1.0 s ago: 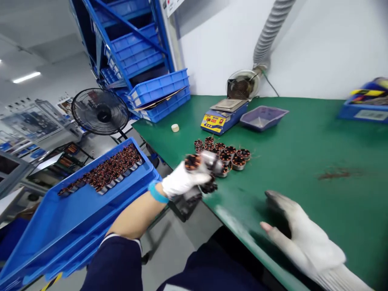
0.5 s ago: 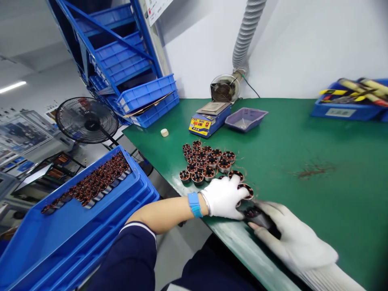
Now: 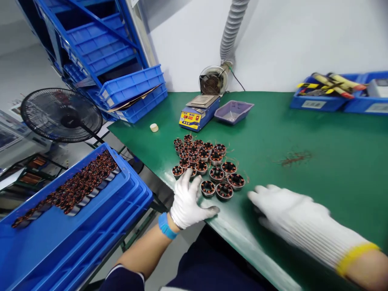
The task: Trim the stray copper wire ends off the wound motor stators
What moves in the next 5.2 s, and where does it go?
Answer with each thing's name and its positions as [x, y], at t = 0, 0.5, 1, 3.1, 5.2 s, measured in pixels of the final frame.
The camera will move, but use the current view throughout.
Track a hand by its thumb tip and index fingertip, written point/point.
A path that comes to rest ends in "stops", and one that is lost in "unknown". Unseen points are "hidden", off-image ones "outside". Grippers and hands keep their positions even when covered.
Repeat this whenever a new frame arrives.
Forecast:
bunch of wound motor stators: [222, 180] [208, 173] [195, 159] [205, 156] [205, 156]
copper-wound motor stator: [237, 194] [228, 186] [205, 173] [310, 226] [292, 209]
left hand: [217, 211]/[200, 176] [211, 196]/[189, 158] [197, 181]/[180, 152] [321, 250]/[305, 179] [300, 226]/[306, 180]
right hand: [254, 209]/[254, 198] [218, 193]/[226, 159] [202, 176]/[206, 169] unknown

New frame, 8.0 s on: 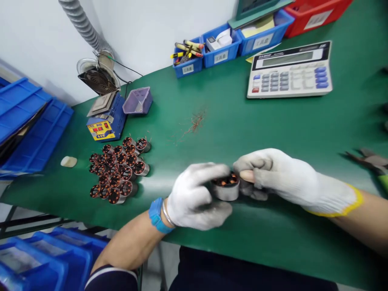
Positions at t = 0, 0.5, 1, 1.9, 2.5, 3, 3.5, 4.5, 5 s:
copper-wound motor stator: [226, 186] [222, 187] [212, 187] [211, 181] [215, 185] [217, 183] [212, 172] [213, 172] [220, 182]
left hand: [228, 198]/[210, 193] [225, 191]/[213, 181] [211, 165]/[215, 170] [226, 188]/[200, 145] [221, 199]/[210, 147] [219, 198]/[207, 144] [223, 188]/[199, 141] [218, 179]/[195, 139] [227, 188]/[207, 144]
right hand: [235, 178]/[246, 186] [231, 177]/[245, 188] [226, 182]/[239, 191] unknown

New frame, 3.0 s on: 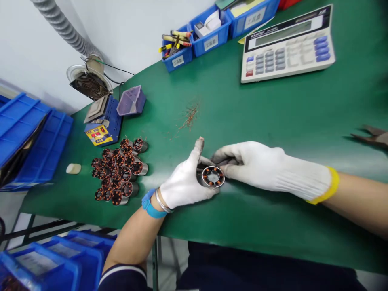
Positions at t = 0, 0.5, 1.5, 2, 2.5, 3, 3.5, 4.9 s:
copper-wound motor stator: [213, 177] [207, 166] [205, 167] [213, 176] [215, 182] [214, 178] [218, 182] [219, 185]
left hand: [218, 192]/[201, 138] [221, 180]/[193, 135] [215, 172]/[186, 135] [224, 181]/[199, 138] [225, 193]/[214, 144] [229, 186]/[197, 146] [227, 183]/[214, 183] [186, 145]/[185, 152]
right hand: [223, 166]/[212, 165] [228, 167]/[216, 143] [232, 159]/[229, 152] [216, 149]/[214, 155] [240, 135]/[240, 140] [239, 128]/[240, 141] [226, 186]/[218, 169] [220, 189]/[212, 175]

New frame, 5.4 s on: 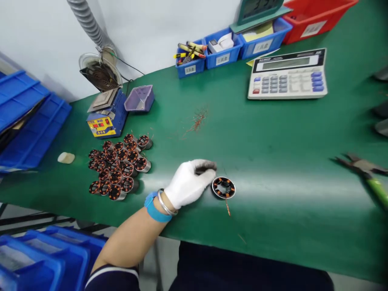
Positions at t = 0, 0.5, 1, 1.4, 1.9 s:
green-handled cutting pliers: [366, 168] [312, 169] [281, 170] [263, 168] [256, 163]
left hand: [216, 174]/[217, 167] [229, 177]/[212, 153] [230, 171]/[220, 153] stops

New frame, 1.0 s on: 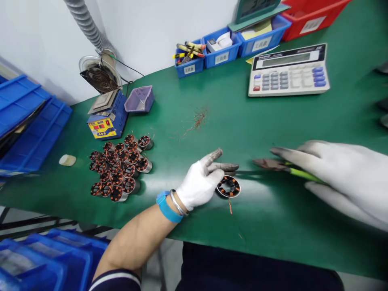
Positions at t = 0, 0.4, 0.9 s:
green-handled cutting pliers: [285, 167] [266, 166] [259, 161]
right hand: [298, 172]/[266, 155] [288, 168]/[257, 155] [270, 166]/[251, 154]

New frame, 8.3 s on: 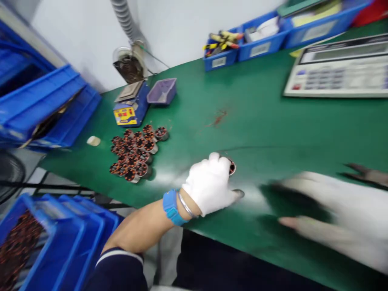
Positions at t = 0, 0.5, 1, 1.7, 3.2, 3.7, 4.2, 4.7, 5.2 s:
copper-wound motor stator: [230, 167] [239, 170] [239, 171] [234, 169] [240, 174] [246, 175] [251, 175] [247, 173] [243, 170]
left hand: [238, 189]/[224, 170] [248, 182]/[235, 142] [256, 188]/[233, 140] [255, 184]/[215, 127] [243, 180]/[253, 167] [249, 176]/[249, 174] [253, 178]/[248, 174] [248, 177]/[250, 169] [255, 175]/[239, 147]

